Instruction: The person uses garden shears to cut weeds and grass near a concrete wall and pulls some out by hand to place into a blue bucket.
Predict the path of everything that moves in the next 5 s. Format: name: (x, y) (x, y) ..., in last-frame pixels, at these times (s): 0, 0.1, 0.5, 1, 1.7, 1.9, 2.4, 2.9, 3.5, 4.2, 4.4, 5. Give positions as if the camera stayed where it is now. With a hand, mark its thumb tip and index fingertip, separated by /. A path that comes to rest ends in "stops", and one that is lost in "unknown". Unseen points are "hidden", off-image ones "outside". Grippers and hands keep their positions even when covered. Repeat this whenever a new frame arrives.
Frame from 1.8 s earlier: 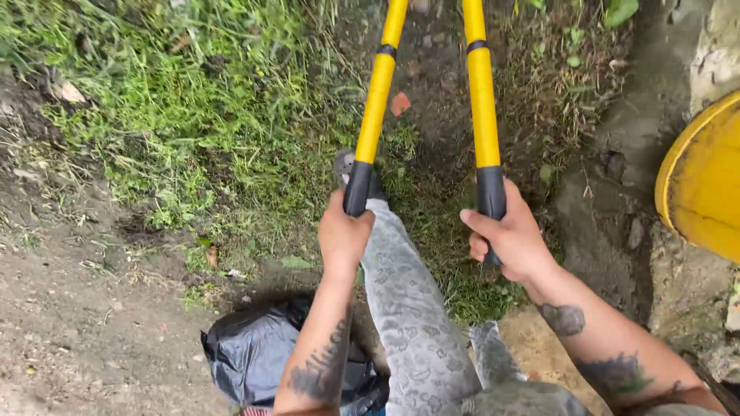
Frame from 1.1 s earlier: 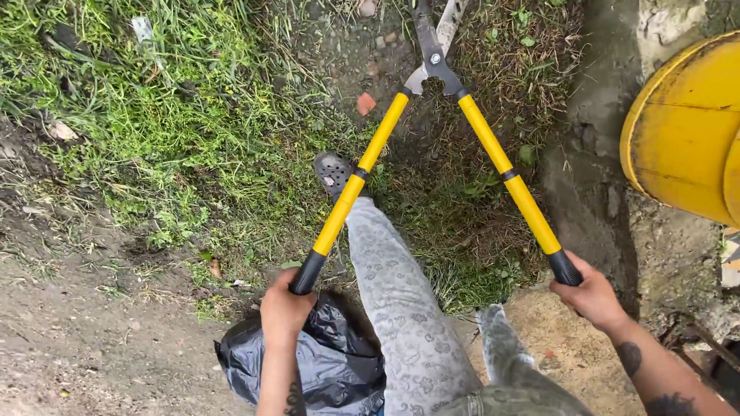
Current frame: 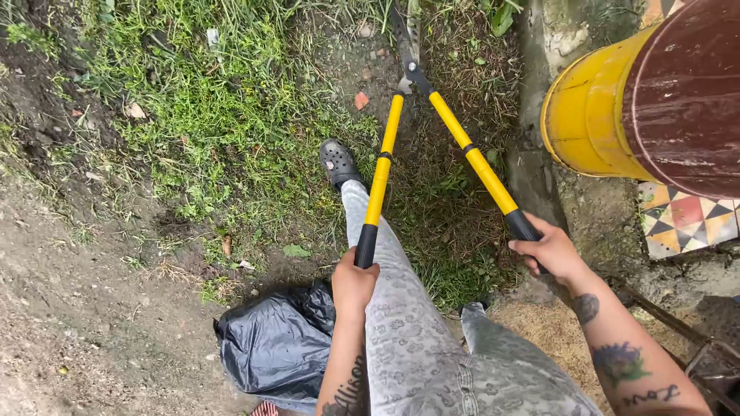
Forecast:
yellow-handled garden shears: (457, 131) (451, 112) (464, 139) (488, 144) (467, 91) (467, 79) (457, 82) (452, 60) (453, 45) (435, 15) (421, 19) (454, 70)
left hand: (373, 261)/(358, 245) (371, 243)/(356, 229) (378, 262)/(362, 244) (416, 258)/(401, 245) (366, 217)/(350, 201) (374, 199)/(359, 186) (371, 209)/(351, 193) (364, 179)/(347, 169) (329, 177)/(317, 166) (360, 131)/(348, 129) (368, 135)/(351, 132) (393, 178)/(380, 174)
right hand: (511, 245)/(512, 213) (495, 227)/(497, 196) (498, 261)/(504, 225) (494, 265)/(509, 235) (521, 207)/(525, 176) (505, 189)/(512, 163) (503, 200)/(509, 171) (489, 169)/(500, 145) (525, 157)/(530, 128) (473, 134)/(484, 122) (437, 140)/(452, 132) (470, 190)/(485, 173)

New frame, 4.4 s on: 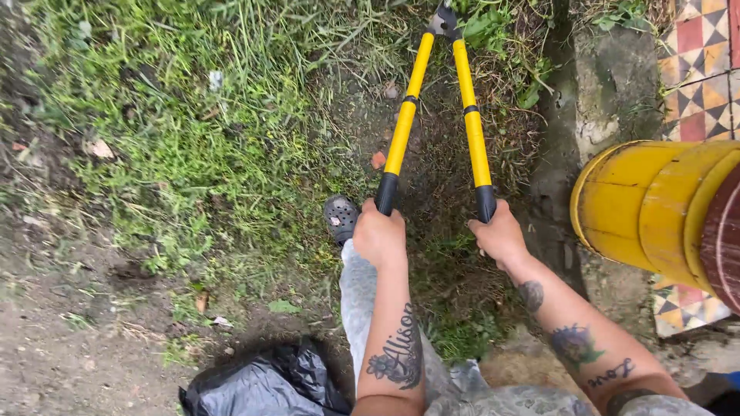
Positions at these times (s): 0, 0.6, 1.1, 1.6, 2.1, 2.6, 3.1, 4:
yellow-handled garden shears: (467, 91) (490, 141) (509, 142) (524, 141) (496, 133) (502, 117) (501, 149) (441, 109)
left hand: (396, 212)/(377, 207) (415, 253)/(400, 245) (441, 260)/(432, 249) (422, 258)/(415, 254) (421, 241)/(413, 241) (443, 236)/(434, 238) (396, 288)/(391, 281) (383, 242)/(378, 242)
right hand: (473, 221)/(488, 212) (502, 272)/(516, 253) (538, 271)/(549, 238) (582, 263)/(591, 230) (520, 256)/(537, 246) (524, 255)/(549, 239) (577, 259)/(587, 227) (506, 226)/(521, 212)

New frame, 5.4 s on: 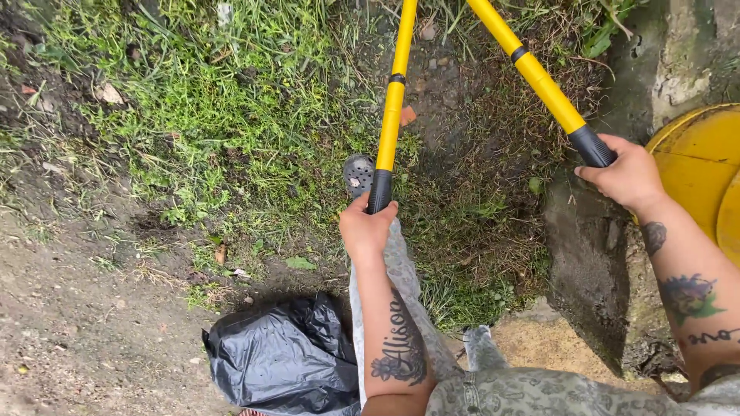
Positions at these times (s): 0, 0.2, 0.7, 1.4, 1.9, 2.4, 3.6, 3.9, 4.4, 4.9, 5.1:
yellow-handled garden shears: (517, 52) (512, 53) (484, 53) (515, 48) (511, 39) (466, 57) (542, 71) (536, 46) (539, 121) (567, 140) (574, 110)
left hand: (393, 202)/(377, 193) (393, 199)/(377, 191) (415, 198)/(400, 202) (373, 214)/(356, 202) (366, 196)/(350, 187) (392, 206)/(371, 196) (364, 199)/(351, 179) (363, 187)/(349, 171) (425, 260)/(408, 247) (383, 238)/(371, 217) (396, 209)/(383, 193)
right hand: (577, 171)/(588, 141) (563, 179)/(580, 154) (497, 194)/(512, 171) (589, 181)/(585, 145) (568, 171)/(571, 147) (485, 206)/(497, 183) (568, 211)/(584, 178) (548, 203)/(564, 178) (528, 275)/(548, 245) (571, 275)/(587, 248) (560, 250)/(578, 224)

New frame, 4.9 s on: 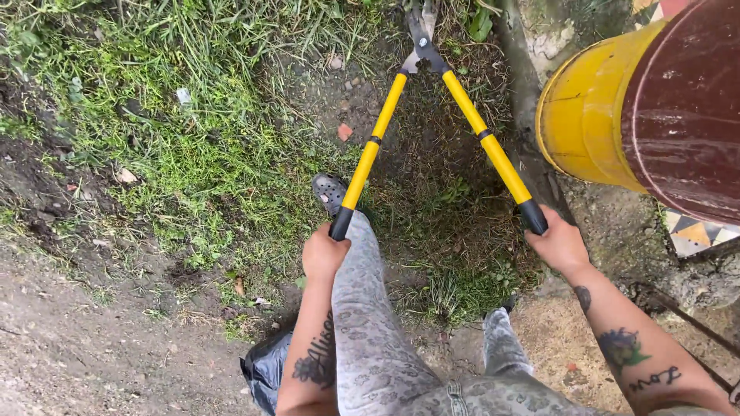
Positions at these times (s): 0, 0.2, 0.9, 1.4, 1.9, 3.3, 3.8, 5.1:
yellow-handled garden shears: (475, 119) (469, 93) (430, 122) (385, 47) (380, 39) (410, 118) (359, 76) (370, 36)
left hand: (345, 243)/(333, 227) (349, 215)/(336, 205) (328, 275)/(313, 262) (306, 201)/(292, 194) (331, 196)/(313, 193) (392, 253)/(383, 250) (349, 237)/(333, 231) (290, 181)/(271, 170)
right hand: (528, 236)/(538, 207) (506, 215)/(518, 187) (515, 224)/(520, 188) (451, 159)/(464, 141) (453, 152)/(463, 127) (455, 237)/(461, 223) (455, 177)/(455, 142) (457, 146)/(462, 123)

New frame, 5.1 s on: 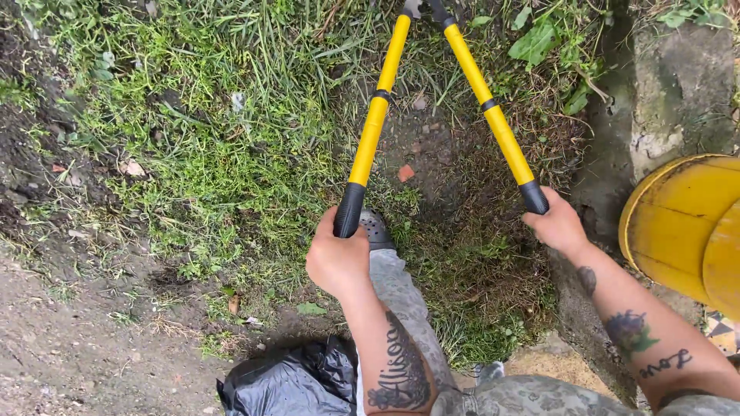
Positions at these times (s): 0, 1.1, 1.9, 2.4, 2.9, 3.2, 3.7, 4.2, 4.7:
yellow-handled garden shears: (480, 87) (494, 112) (568, 189) (548, 178) (542, 169) (543, 132) (545, 97) (489, 106) (515, 116)
left hand: (357, 226)/(337, 208) (424, 252)/(401, 245) (475, 303)/(462, 291) (386, 301)/(376, 284) (373, 307)/(358, 282) (374, 265)/(359, 249) (406, 238)/(375, 222) (415, 232)/(391, 231) (409, 258)/(382, 234)
right hand: (526, 216)/(534, 192) (517, 251)/(534, 233) (572, 328)/(591, 309) (611, 305)/(628, 272) (619, 298)/(633, 263) (616, 261)/(630, 227) (601, 232)/(610, 204) (492, 244)/(505, 220) (564, 250)/(569, 213)

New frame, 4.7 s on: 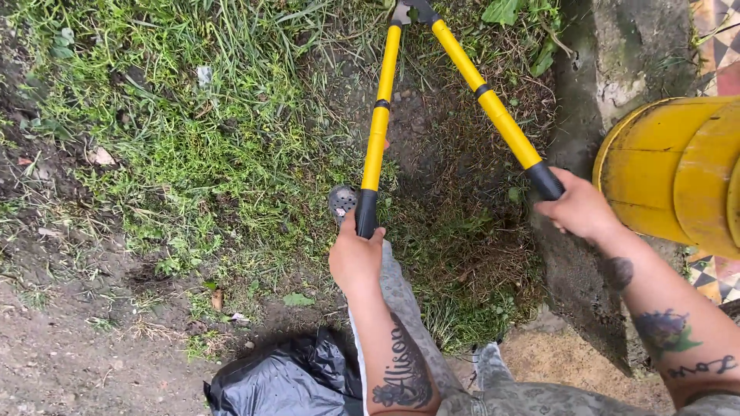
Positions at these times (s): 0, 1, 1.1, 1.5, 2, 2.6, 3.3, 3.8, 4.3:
yellow-handled garden shears: (472, 75) (431, 86) (433, 94) (483, 157) (552, 291) outside outside outside (537, 408)
left hand: (381, 229)/(352, 208) (365, 225)/(345, 213) (365, 233)/(346, 221) (408, 279)/(389, 271) outside/(444, 390) outside outside outside (416, 394)/(407, 383)
right hand: (535, 208)/(538, 172) (446, 227)/(460, 208) (446, 235)/(459, 217) (490, 291)/(502, 278) outside/(605, 376) outside outside outside outside/(638, 414)

